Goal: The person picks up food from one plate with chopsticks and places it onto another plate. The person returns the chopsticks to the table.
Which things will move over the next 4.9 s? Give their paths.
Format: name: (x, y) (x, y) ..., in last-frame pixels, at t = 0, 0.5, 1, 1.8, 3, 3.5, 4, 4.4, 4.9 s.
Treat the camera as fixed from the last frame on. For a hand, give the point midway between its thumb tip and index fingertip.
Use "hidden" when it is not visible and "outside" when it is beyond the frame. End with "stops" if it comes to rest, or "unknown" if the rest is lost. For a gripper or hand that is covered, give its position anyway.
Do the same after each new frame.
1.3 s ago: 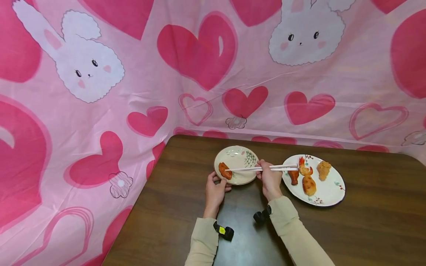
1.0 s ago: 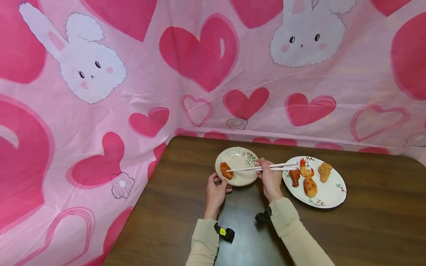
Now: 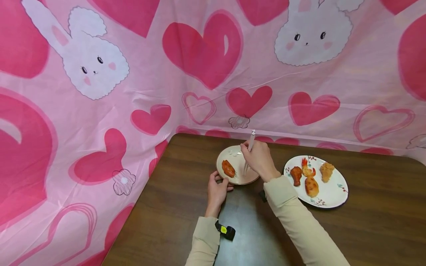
reddish-brown chicken wing: (228, 168) (228, 168) (228, 168) (233, 165) (236, 165) (245, 164) (243, 166) (245, 171) (245, 171)
pair of white chopsticks: (249, 151) (250, 159) (239, 168) (263, 159) (257, 158) (272, 159) (268, 162) (273, 171) (277, 176)
right hand: (243, 147) (241, 154) (233, 162) (263, 149) (255, 147) (273, 148) (263, 152) (269, 160) (281, 166)

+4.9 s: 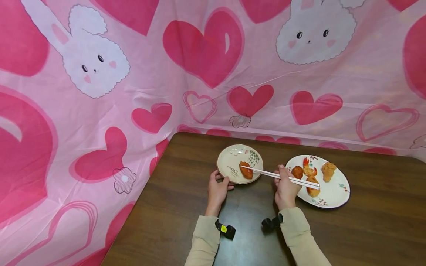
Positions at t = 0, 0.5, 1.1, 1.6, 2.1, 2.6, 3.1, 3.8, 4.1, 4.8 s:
reddish-brown chicken wing: (246, 170) (245, 171) (246, 169) (250, 168) (260, 168) (277, 168) (302, 173) (334, 181) (335, 185) (336, 190)
pair of white chopsticks: (278, 176) (277, 177) (279, 177) (284, 178) (295, 183) (315, 187) (344, 198) (382, 212) (385, 214) (390, 216)
right hand: (282, 166) (281, 167) (283, 168) (289, 168) (300, 172) (322, 177) (352, 187) (391, 201) (396, 203) (398, 202)

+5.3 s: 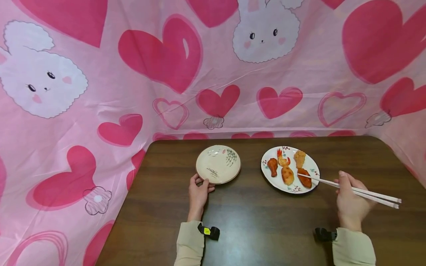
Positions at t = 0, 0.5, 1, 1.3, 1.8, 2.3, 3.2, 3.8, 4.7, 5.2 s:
pair of white chopsticks: (347, 188) (323, 189) (317, 189) (330, 186) (338, 185) (339, 186) (348, 187) (314, 198) (269, 232) (264, 232)
right hand: (345, 173) (316, 176) (311, 176) (326, 173) (333, 171) (334, 171) (344, 170) (303, 185) (265, 247) (263, 248)

